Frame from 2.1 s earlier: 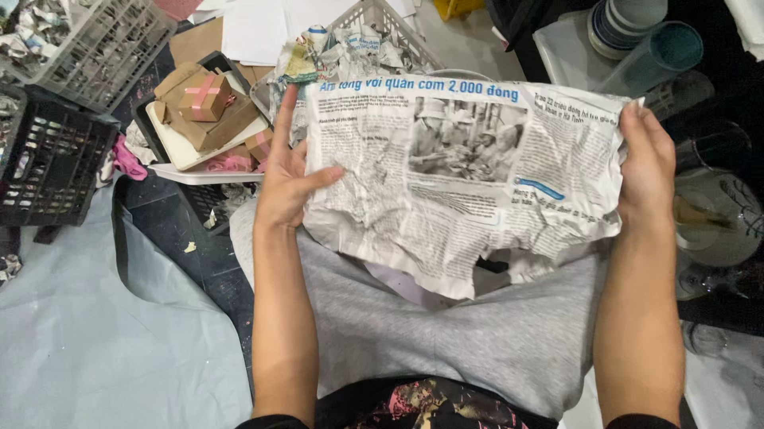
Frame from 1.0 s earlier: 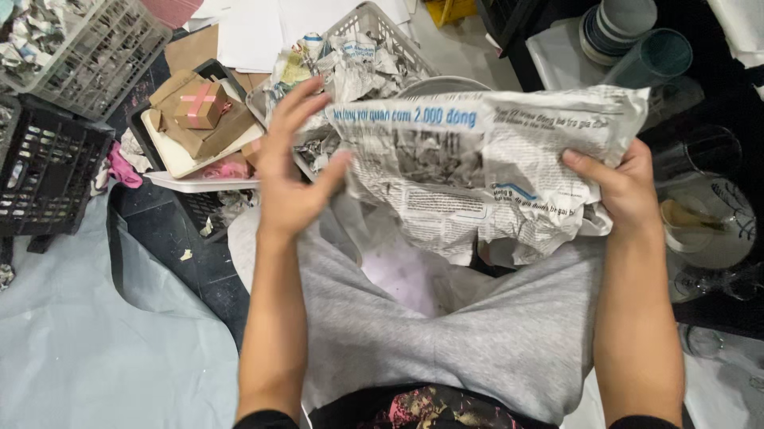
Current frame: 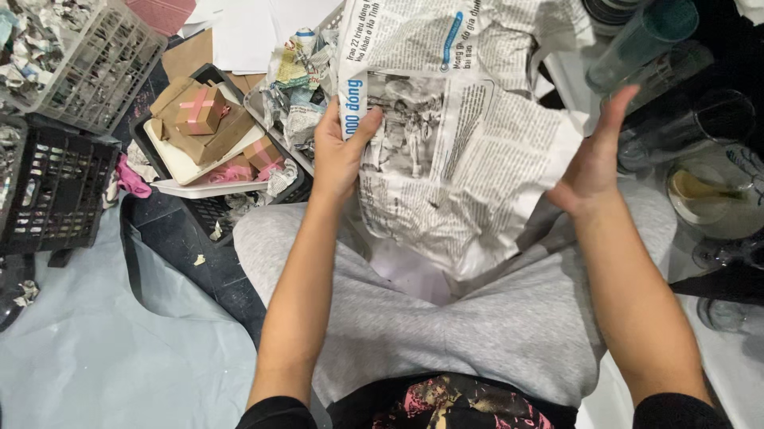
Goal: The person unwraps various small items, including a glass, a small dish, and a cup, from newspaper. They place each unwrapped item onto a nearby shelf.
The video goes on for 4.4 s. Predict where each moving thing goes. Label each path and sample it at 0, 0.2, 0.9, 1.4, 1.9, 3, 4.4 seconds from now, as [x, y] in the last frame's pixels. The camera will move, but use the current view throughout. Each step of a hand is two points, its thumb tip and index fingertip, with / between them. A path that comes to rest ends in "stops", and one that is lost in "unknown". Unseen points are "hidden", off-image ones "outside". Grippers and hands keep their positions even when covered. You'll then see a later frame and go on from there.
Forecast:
newspaper sheet with blue headline: [456, 137] [452, 128] [459, 132] [460, 175] [436, 175] [453, 133] [460, 218]
left hand: [377, 113]/[370, 95] [381, 116]/[371, 100] [379, 157]/[384, 131] [330, 116]/[362, 96] [374, 182]/[383, 150] [408, 167]/[390, 119] [355, 212]/[384, 204]
right hand: [631, 111]/[543, 82] [513, 162]/[523, 98] [528, 152]/[529, 115] [548, 143]/[558, 145] [572, 163]/[539, 156] [493, 147]/[493, 130] [518, 179]/[520, 182]

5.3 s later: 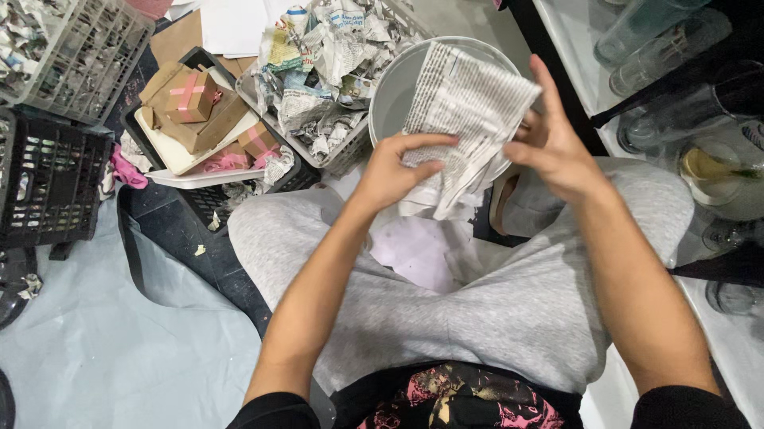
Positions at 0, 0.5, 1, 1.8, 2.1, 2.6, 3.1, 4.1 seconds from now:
newspaper sheet with blue headline: [466, 125] [467, 149] [446, 154] [457, 171] [466, 146] [388, 74] [285, 97] [278, 99]
left hand: [444, 169]/[455, 142] [443, 191]/[447, 123] [426, 173]/[418, 134] [426, 167]/[440, 150] [418, 184]/[433, 124] [359, 95]/[344, 77] [276, 87]/[250, 58] [300, 93]/[282, 65]
right hand: [503, 151]/[539, 62] [492, 143]/[548, 61] [472, 175]/[478, 136] [488, 153]/[477, 139] [507, 140]/[495, 125] [402, 105]/[403, 57] [309, 109]/[312, 100] [304, 128]/[297, 117]

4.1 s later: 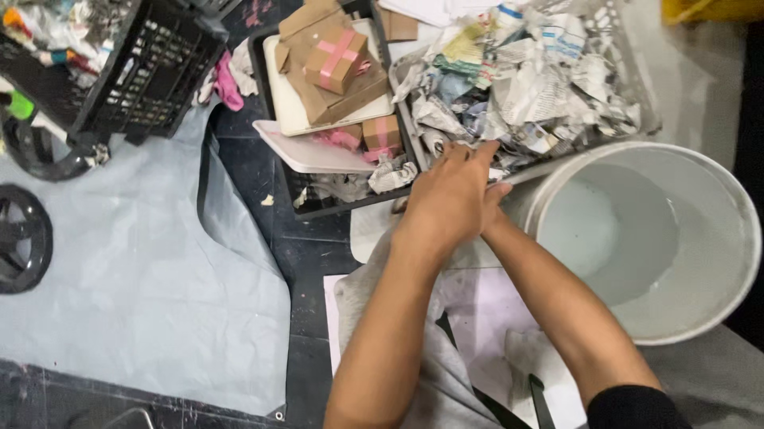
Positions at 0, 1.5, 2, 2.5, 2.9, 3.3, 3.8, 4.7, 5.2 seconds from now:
left hand: [504, 186]/[490, 140] outside outside outside outside outside outside [730, 416]/[746, 423] [568, 297]/[640, 344]
right hand: [441, 176]/[434, 158] outside outside outside outside outside outside outside outside/[649, 422]

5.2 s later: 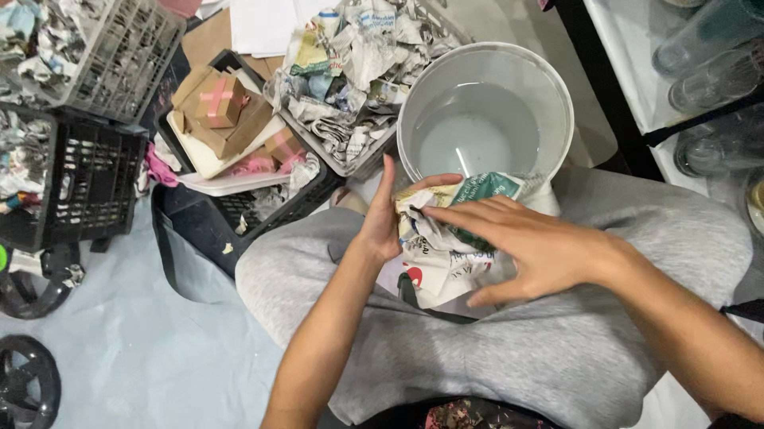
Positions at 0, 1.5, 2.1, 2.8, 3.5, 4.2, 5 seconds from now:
newspaper sheet with green and yellow panels: [454, 236] [458, 219] [475, 206] [470, 200] [448, 156] [463, 132] [442, 187]
small green divided rectangular dish: hidden [471, 219] [477, 226] [474, 212] [457, 169] [478, 155] [467, 199]
left hand: [382, 156]/[460, 177] [413, 165]/[460, 175] [406, 164]/[464, 176] [407, 162]/[455, 170] [391, 161]/[425, 146] [402, 198]/[408, 151] [425, 202]/[421, 170]
right hand: [467, 298]/[422, 205] [487, 144]/[520, 94] [481, 134]/[493, 128] [507, 107]/[525, 81] [471, 161]/[456, 161] [502, 139]/[497, 123] [472, 174]/[478, 154]

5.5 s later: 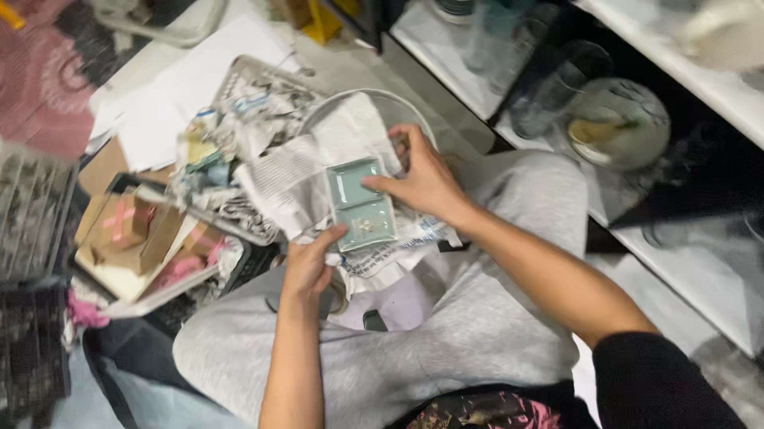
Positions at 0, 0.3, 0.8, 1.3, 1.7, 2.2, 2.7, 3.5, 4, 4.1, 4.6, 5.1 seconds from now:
newspaper sheet with green and yellow panels: [340, 197] [372, 193] [530, 245] [533, 266] [544, 313] [547, 318] [507, 266] [391, 186] [407, 244] [412, 248] [431, 277] [416, 239]
small green divided rectangular dish: [362, 205] [421, 220] [614, 310] [689, 280] [696, 249] [703, 247] [724, 266] stops
left hand: [346, 230]/[331, 198] [388, 249]/[382, 223] [511, 273]/[504, 254] [515, 292]/[501, 264] [522, 305]/[519, 294] [532, 310]/[526, 303] [473, 268]/[474, 258] [339, 233]/[338, 212] [320, 264]/[330, 253] [313, 278]/[323, 263] [344, 322]/[368, 281] [386, 255]/[394, 223]
right hand: [369, 181]/[392, 135] [439, 201]/[466, 194] [659, 311]/[637, 304] [700, 300]/[698, 287] [702, 278]/[719, 263] [703, 271]/[739, 259] [700, 269]/[723, 261] [442, 195]/[432, 182] [440, 191]/[434, 186] [440, 189]/[437, 190] [438, 219]/[433, 222] [452, 132]/[442, 122]

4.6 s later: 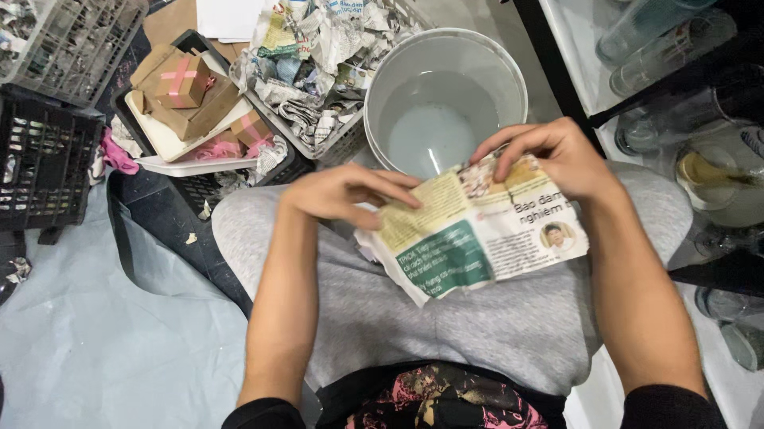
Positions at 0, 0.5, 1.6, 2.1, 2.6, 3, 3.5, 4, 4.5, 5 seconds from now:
newspaper sheet with green and yellow panels: [475, 226] [468, 192] [454, 146] [464, 170] [457, 154] [459, 173] [457, 158] [449, 147] [446, 158] [457, 174]
left hand: [376, 235]/[414, 207] [433, 197]/[454, 169] [433, 184]/[429, 129] [435, 165]/[429, 143] [434, 167]/[434, 148] [425, 178]/[424, 155] [429, 176]/[440, 151] [426, 179]/[422, 125] [423, 169]/[417, 158] [436, 190]/[449, 184]
right hand: [504, 177]/[499, 176] [562, 90]/[554, 77] [471, 173]/[469, 132] [479, 156]/[489, 147] [473, 152]/[483, 124] [472, 183]/[468, 152] [473, 166]/[480, 116] [470, 170]/[464, 126] [467, 165]/[472, 150] [468, 165]/[465, 150]

